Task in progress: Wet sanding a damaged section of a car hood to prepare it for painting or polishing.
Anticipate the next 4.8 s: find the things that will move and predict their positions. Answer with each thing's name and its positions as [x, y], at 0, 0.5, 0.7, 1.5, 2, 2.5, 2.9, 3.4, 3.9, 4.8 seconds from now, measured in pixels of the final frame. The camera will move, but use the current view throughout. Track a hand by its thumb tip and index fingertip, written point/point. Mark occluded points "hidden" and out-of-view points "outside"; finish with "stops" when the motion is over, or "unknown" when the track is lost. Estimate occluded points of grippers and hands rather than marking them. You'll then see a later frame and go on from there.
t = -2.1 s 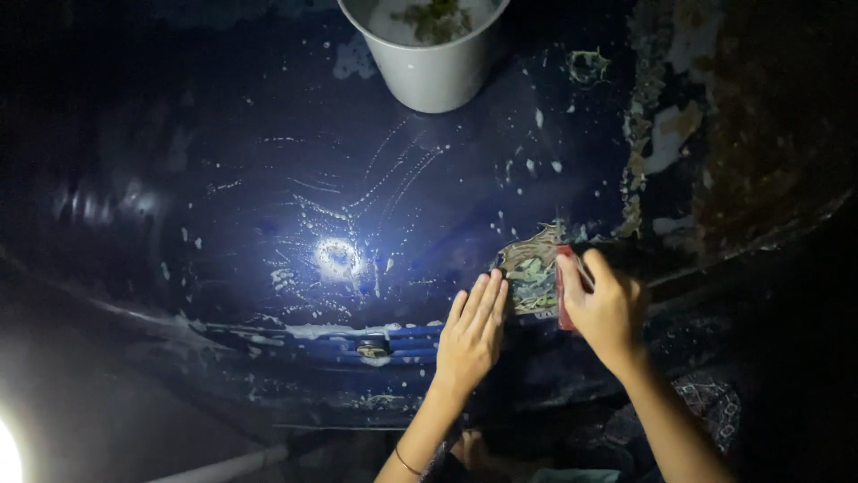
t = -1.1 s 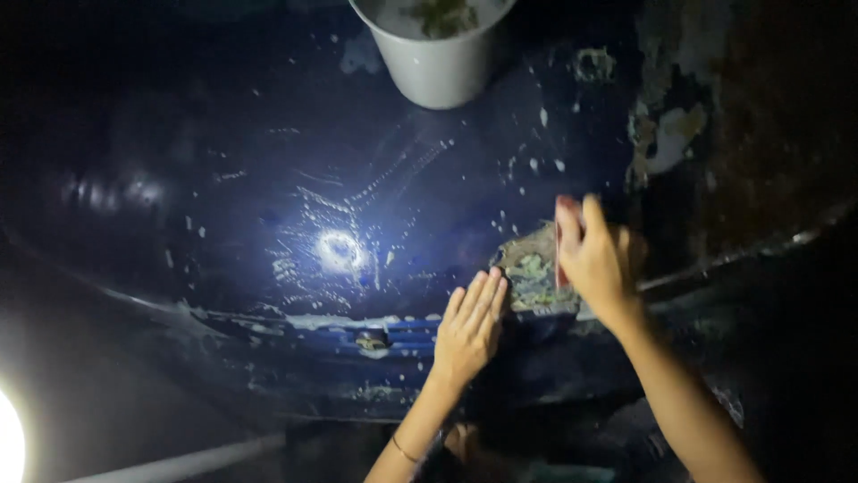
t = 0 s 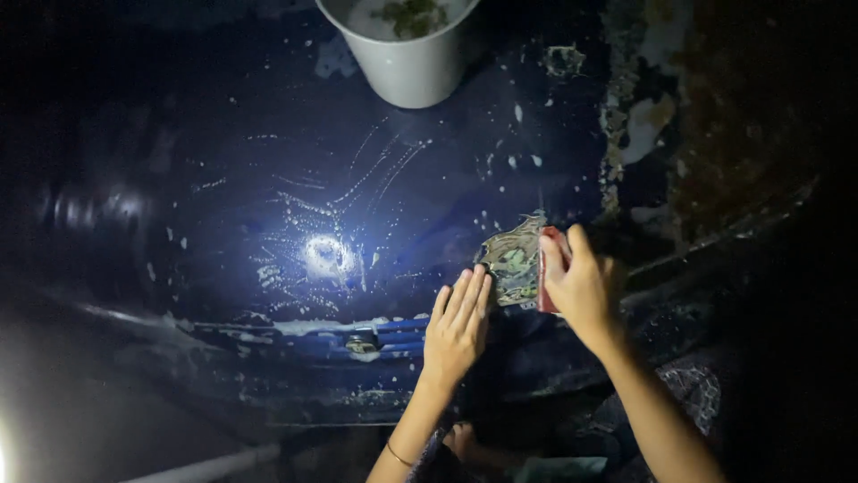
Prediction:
red folded sandpaper: [548, 268] [544, 260] [549, 221] [538, 223] [540, 215] [532, 221] [537, 225] [541, 217] stops
right hand: [547, 241]/[563, 248] [532, 230]/[557, 239] [542, 189]/[567, 198] [520, 197]/[549, 199] [541, 212]/[529, 205] [533, 213]/[528, 212] [551, 214]/[532, 216] [537, 210]/[531, 206] [536, 206]/[527, 206] [556, 209]/[530, 206]

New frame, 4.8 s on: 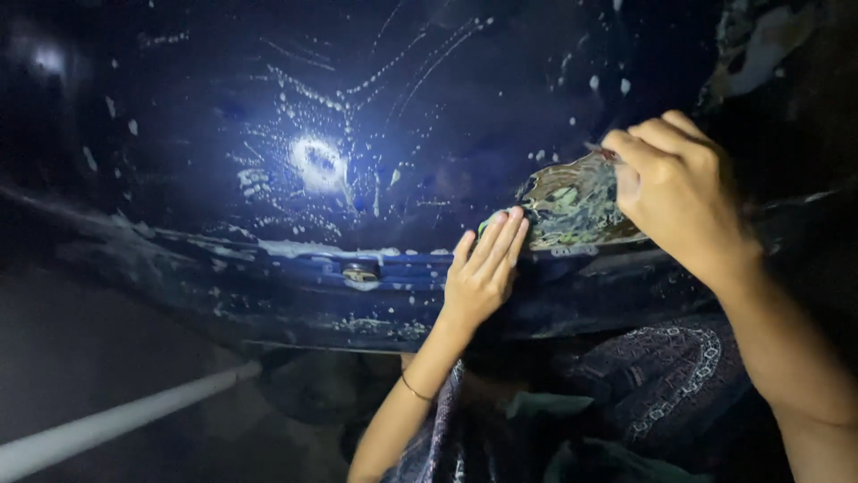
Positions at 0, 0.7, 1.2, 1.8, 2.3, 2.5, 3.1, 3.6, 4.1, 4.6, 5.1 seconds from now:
red folded sandpaper: [610, 156] [601, 151] [660, 180] [636, 175] [603, 154] [616, 161] [623, 164] [622, 189] [597, 206] [608, 209] [593, 201]
left hand: [506, 260]/[524, 221] [533, 250]/[538, 209] [632, 220]/[619, 144] [577, 207]/[580, 159] [561, 207]/[540, 153] [566, 206]/[535, 153] [565, 210]/[537, 155] [565, 211]/[542, 156] [560, 212]/[535, 159] [538, 219]/[533, 175] [539, 217]/[532, 173]
right hand: [638, 149]/[606, 140] [627, 151]/[599, 142] [653, 178]/[653, 177] [627, 171]/[625, 164] [610, 139]/[600, 145] [628, 155]/[610, 147] [621, 160]/[616, 155] [621, 178]/[619, 180] [590, 197]/[592, 189] [594, 194]/[601, 189] [591, 184]/[599, 176]

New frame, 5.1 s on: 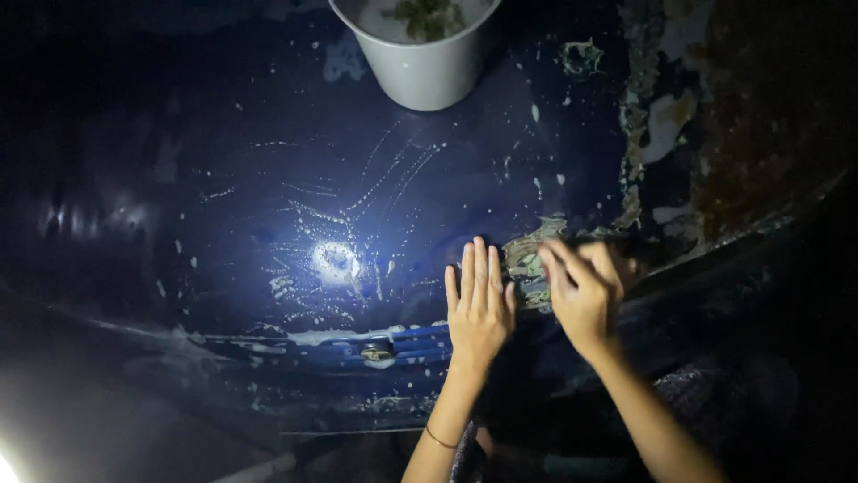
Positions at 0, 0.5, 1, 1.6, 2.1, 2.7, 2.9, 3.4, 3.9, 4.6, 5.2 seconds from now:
red folded sandpaper: [550, 262] [551, 253] [543, 252] [521, 228] [519, 273] [509, 267] [558, 251] [547, 248] [578, 240] [507, 251] [519, 243]
left hand: [511, 281]/[495, 247] [511, 283]/[494, 249] [510, 281]/[493, 246] [509, 283]/[493, 248] [508, 283]/[498, 249] [506, 285]/[495, 250] [506, 286]/[494, 253] [501, 290]/[492, 256] [500, 292]/[492, 255] [495, 295]/[489, 255] [500, 302]/[491, 263]
right hand: [545, 248]/[548, 241] [551, 249]/[552, 238] [541, 236]/[537, 226] [520, 206]/[517, 198] [527, 267]/[514, 260] [521, 251]/[501, 246] [558, 238]/[553, 229] [551, 237]/[540, 228] [572, 238]/[568, 210] [522, 230]/[501, 242] [528, 234]/[508, 239]

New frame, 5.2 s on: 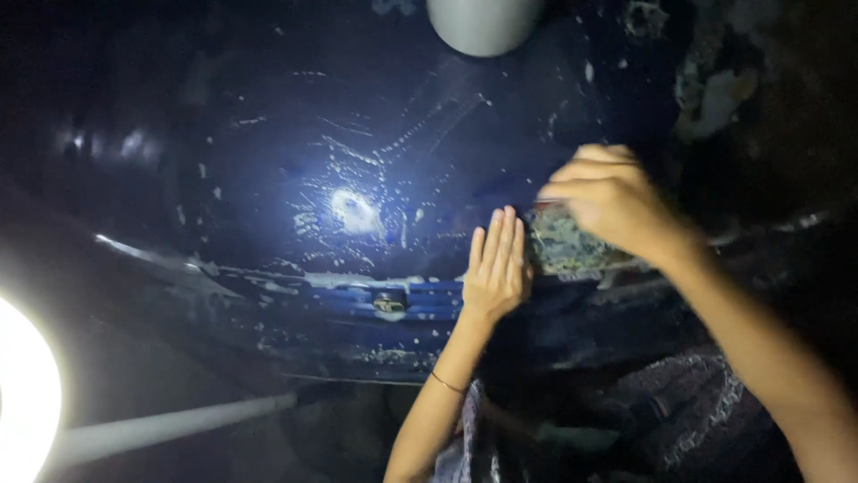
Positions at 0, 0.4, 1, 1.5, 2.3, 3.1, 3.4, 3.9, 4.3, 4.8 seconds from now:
red folded sandpaper: [552, 204] [527, 214] [584, 274] [614, 208] [589, 201] [582, 208] [559, 229] [470, 359] [483, 341] [629, 211]
left hand: [525, 261]/[522, 220] [526, 264]/[520, 222] [585, 280]/[576, 263] [529, 270]/[530, 256] [514, 258]/[517, 251] [513, 255]/[514, 240] [514, 213]/[515, 205] [614, 134]/[644, 116] [590, 253]/[591, 250] [492, 238]/[500, 230]
right hand: [562, 196]/[541, 198] [532, 196]/[518, 206] [580, 283]/[587, 300] [578, 225]/[578, 212] [555, 216]/[541, 213] [558, 222]/[543, 210] [550, 239]/[540, 230] [445, 304]/[459, 306] [488, 275]/[487, 282] [609, 213]/[596, 210]

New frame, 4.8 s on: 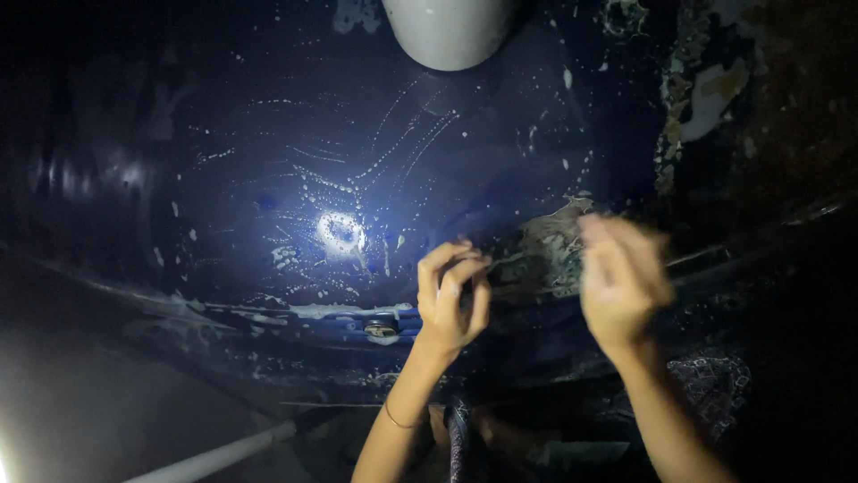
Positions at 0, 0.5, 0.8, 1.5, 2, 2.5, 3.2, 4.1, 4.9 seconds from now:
red folded sandpaper: [619, 228] [606, 211] [598, 210] [605, 204] [583, 223] [569, 228] [568, 227] [566, 223] [579, 219]
left hand: [475, 266]/[483, 259] [468, 267]/[477, 259] [482, 267]/[484, 256] [510, 296]/[484, 260] [514, 302]/[486, 261] [505, 297]/[481, 262] [508, 289]/[483, 260] [506, 293]/[480, 264] [494, 287]/[472, 261]
right hand: [599, 231]/[584, 228] [583, 222]/[564, 209] [579, 227]/[561, 216] [593, 216]/[576, 204] [555, 241]/[536, 239] [548, 236]/[527, 238] [554, 240]/[537, 237] [546, 238]/[531, 231] [565, 228]/[551, 224]

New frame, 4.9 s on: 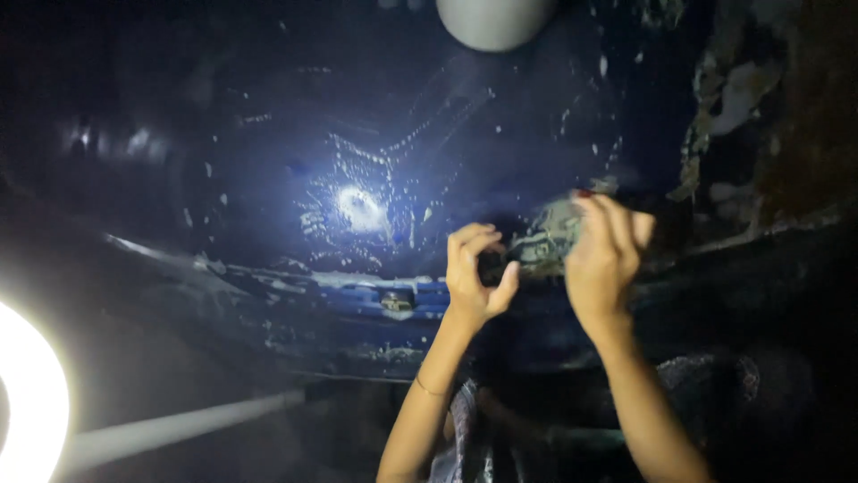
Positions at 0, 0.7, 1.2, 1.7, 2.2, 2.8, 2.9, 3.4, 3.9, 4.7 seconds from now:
red folded sandpaper: [603, 201] [578, 206] [588, 200] [613, 204] [579, 215] [578, 212] [602, 200] [598, 217] [555, 234] [568, 238]
left hand: [516, 261]/[496, 236] [494, 251]/[483, 234] [491, 252]/[482, 237] [498, 254]/[485, 239] [497, 254]/[484, 239] [491, 252]/[481, 236] [488, 252]/[479, 238] stops
right hand: [589, 209]/[574, 205] [566, 216]/[553, 209] [574, 211]/[560, 203] [604, 208]/[582, 204] [567, 228]/[549, 221] [562, 220]/[547, 214] [591, 210]/[578, 201] [576, 227]/[560, 225] [543, 247]/[526, 238] [560, 251]/[538, 244]

